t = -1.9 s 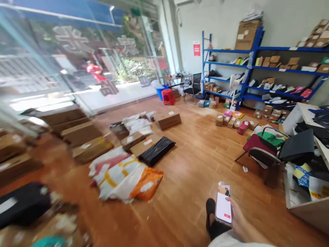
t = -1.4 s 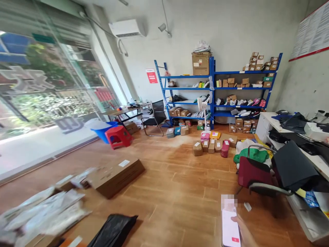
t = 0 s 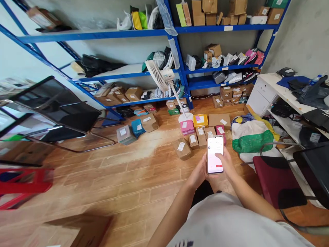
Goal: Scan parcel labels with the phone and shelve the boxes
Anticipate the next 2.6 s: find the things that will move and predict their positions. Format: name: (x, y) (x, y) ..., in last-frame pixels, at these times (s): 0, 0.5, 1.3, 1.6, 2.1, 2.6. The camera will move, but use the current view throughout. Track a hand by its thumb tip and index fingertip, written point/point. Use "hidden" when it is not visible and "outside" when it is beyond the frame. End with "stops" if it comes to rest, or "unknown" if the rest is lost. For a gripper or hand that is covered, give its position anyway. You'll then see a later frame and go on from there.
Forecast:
smartphone: (215, 154) (192, 115) (188, 105) (187, 103) (193, 103) (216, 96)
left hand: (206, 154)/(213, 148) (183, 111)/(193, 112) (183, 103)/(190, 105) (178, 106)/(187, 100) (185, 106)/(193, 102) (212, 95)/(217, 96)
right hand: (215, 154)/(216, 148) (194, 120)/(195, 111) (186, 109)/(192, 99) (187, 105)/(191, 99) (190, 106)/(196, 100) (221, 92)/(216, 95)

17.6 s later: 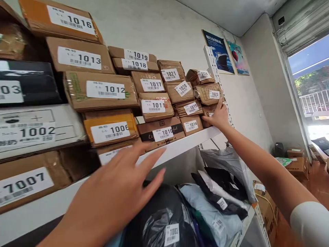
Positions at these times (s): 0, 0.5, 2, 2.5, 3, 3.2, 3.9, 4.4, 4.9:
small cardboard box labeled 1022: (210, 115) (210, 115) hidden (203, 179) stops
left hand: (164, 165)/(166, 147) (201, 107)/(196, 87) (207, 94)/(199, 81) (201, 94)/(199, 83) (205, 92)/(202, 85) (210, 98)/(202, 83) (207, 105)/(203, 87) (207, 105)/(201, 86) (206, 111)/(200, 88)

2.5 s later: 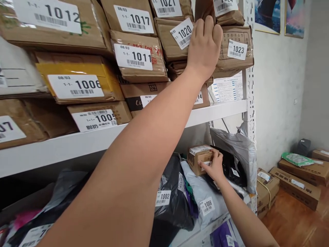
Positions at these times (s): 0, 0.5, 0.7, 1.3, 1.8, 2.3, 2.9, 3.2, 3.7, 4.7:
stacked cardboard parcels labeled 1023 and 1024: (230, 38) (226, 34) (225, 32) (226, 46) (225, 47) (226, 49) (232, 21) (242, 20) (263, 18) (242, 59)
left hand: (216, 52)/(216, 33) (221, 50)/(219, 37) (227, 61)/(221, 34) (221, 73)/(222, 41) (221, 74)/(219, 39) (218, 83)/(215, 41) (218, 86)/(213, 41) (217, 86)/(213, 43) (217, 84)/(216, 44) (214, 88)/(220, 70)
right hand: (199, 164)/(209, 151) (222, 62)/(263, 26) (211, 39)/(247, 16) (222, 86)/(245, 24) (228, 88)/(240, 28) (228, 90)/(237, 30) (242, 80)/outside unknown

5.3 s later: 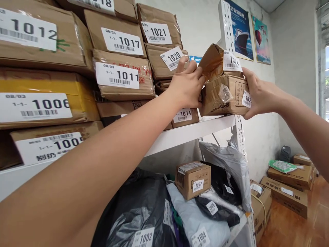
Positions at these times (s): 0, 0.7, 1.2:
stacked cardboard parcels labeled 1023 and 1024: (224, 84) (216, 94) (214, 95)
left hand: (203, 102)/(207, 84) (202, 104)/(205, 88) (199, 108)/(202, 92)
right hand: (238, 115)/(234, 70) (210, 94)/(216, 80) (210, 87)/(213, 74)

